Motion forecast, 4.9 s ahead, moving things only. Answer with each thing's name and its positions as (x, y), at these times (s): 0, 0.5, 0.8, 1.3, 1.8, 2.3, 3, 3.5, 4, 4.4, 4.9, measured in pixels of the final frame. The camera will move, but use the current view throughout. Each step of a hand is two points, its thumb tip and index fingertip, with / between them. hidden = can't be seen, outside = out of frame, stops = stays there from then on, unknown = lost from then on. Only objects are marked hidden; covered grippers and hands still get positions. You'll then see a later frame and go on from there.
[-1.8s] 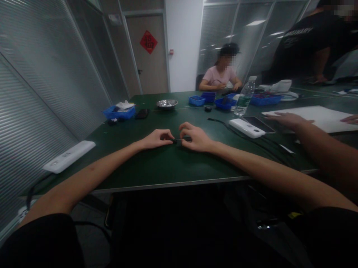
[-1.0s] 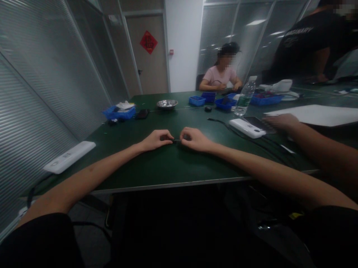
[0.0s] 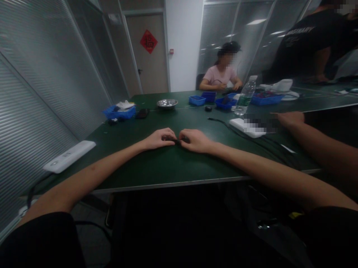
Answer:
small black plastic part: (177, 141) (159, 130) (128, 123) (144, 127) (164, 133) (173, 139) (173, 140) (175, 141) stops
left hand: (174, 144)/(177, 141) (158, 131)/(159, 129) (129, 126)/(128, 123) (124, 125)/(125, 126) (163, 135)/(164, 132) (172, 141)/(173, 138) (171, 141)/(173, 138) (172, 142)/(174, 140) (172, 142)/(174, 139) (173, 142)/(175, 139) (175, 144)/(177, 142)

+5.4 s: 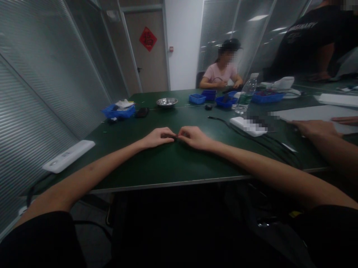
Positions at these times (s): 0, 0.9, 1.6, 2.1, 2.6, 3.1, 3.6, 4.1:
small black plastic part: (176, 138) hidden hidden (131, 123) (172, 137) (175, 139) stops
left hand: (173, 141)/(176, 138) (127, 122)/(127, 123) unknown

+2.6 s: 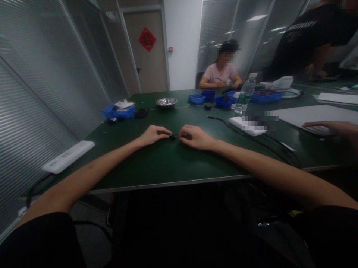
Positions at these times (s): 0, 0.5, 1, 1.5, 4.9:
small black plastic part: (172, 137) (174, 139) (174, 139) (175, 139) (131, 125)
left hand: (168, 137)/(171, 134) (171, 139)/(174, 136) (172, 140)/(177, 137) (172, 142)/(177, 138) (132, 124)/(133, 120)

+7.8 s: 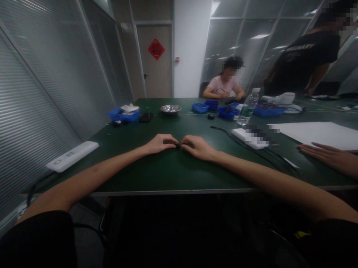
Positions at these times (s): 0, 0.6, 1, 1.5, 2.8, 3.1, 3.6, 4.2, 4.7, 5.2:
small black plastic part: (178, 146) (164, 136) (138, 127) (139, 127) (176, 144) (175, 144) (175, 144) (176, 145) (177, 146) (147, 129)
left hand: (176, 147)/(179, 144) (163, 137)/(165, 135) (137, 128)/(138, 126) (139, 129)/(139, 126) (174, 145)/(178, 143) (174, 144)/(177, 143) (174, 145)/(177, 143) (174, 147)/(177, 144) (176, 148)/(178, 146) (147, 130)/(148, 128)

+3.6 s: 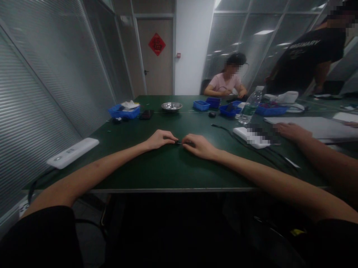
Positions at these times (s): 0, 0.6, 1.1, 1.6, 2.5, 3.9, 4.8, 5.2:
small black plastic part: (177, 142) (177, 144) (179, 144) (148, 126) (177, 144) (165, 134) (163, 132) (176, 144)
left hand: (175, 143)/(178, 142) (175, 145)/(178, 142) (177, 146)/(179, 144) (148, 128)/(149, 125) (176, 144)/(179, 142) (163, 135)/(165, 133) (161, 134)/(164, 129) (175, 145)/(177, 143)

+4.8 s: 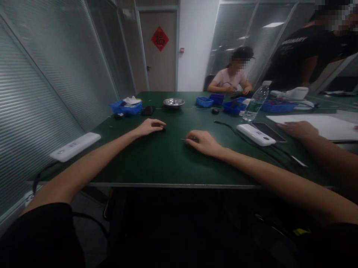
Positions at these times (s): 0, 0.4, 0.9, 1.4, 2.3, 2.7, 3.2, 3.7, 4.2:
small black plastic part: (164, 127) (178, 139) (180, 141) (171, 133) (173, 134) (179, 140) (180, 141) (176, 136) (172, 133)
left hand: (162, 129)/(166, 125) (176, 141)/(179, 138) (177, 142)/(181, 140) (170, 133)/(172, 133) (171, 136)/(174, 133) (177, 141)/(180, 139) (178, 142)/(182, 140) (175, 137)/(177, 136) (170, 135)/(174, 133)

